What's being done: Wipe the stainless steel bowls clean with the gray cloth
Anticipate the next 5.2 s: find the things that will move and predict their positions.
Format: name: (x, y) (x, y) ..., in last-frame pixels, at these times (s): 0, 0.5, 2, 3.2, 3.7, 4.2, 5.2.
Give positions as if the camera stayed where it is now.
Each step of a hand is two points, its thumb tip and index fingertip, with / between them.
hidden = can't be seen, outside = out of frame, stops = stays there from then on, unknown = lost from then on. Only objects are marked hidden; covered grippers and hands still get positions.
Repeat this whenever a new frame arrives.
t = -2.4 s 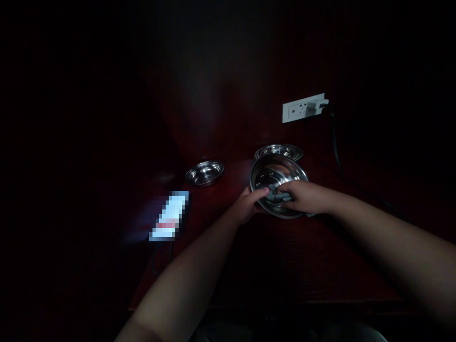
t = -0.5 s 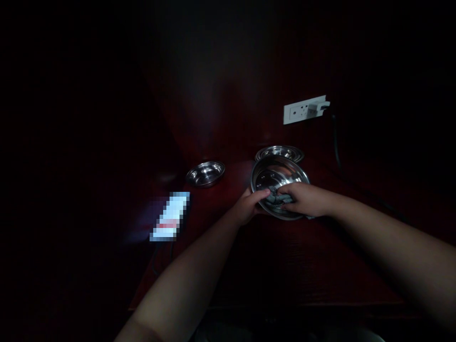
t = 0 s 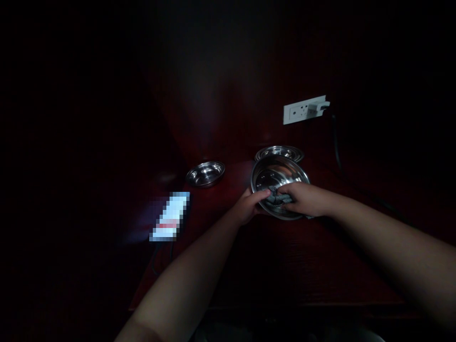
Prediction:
left hand: (270, 192)/(271, 186) (270, 192)/(271, 183) (273, 193)/(266, 179) (273, 194)/(269, 178) (271, 192)/(267, 179) (283, 203)/(266, 179) (278, 207)/(267, 181)

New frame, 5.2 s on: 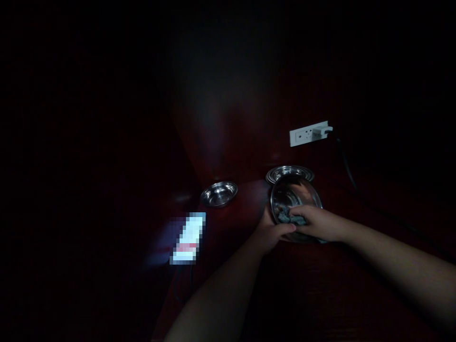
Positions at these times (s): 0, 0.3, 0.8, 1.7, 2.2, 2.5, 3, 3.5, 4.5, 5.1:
gray cloth: (293, 219) (294, 214) (295, 216) (293, 209) (295, 217) (295, 216) (293, 215) (294, 217) stops
left hand: (297, 229)/(282, 202) (293, 226)/(282, 203) (292, 223)/(282, 202) (292, 222)/(282, 201) (292, 223)/(282, 202) (291, 224)/(281, 202) (288, 223)/(280, 202) (287, 218)/(278, 201) stops
right hand: (292, 227)/(292, 227) (298, 221)/(297, 221) (298, 226)/(295, 225) (302, 218)/(296, 218) (304, 224)/(301, 223) (304, 222)/(298, 221) (304, 221)/(298, 221) (301, 223)/(295, 224) (304, 224)/(299, 224) (304, 225)/(299, 225)

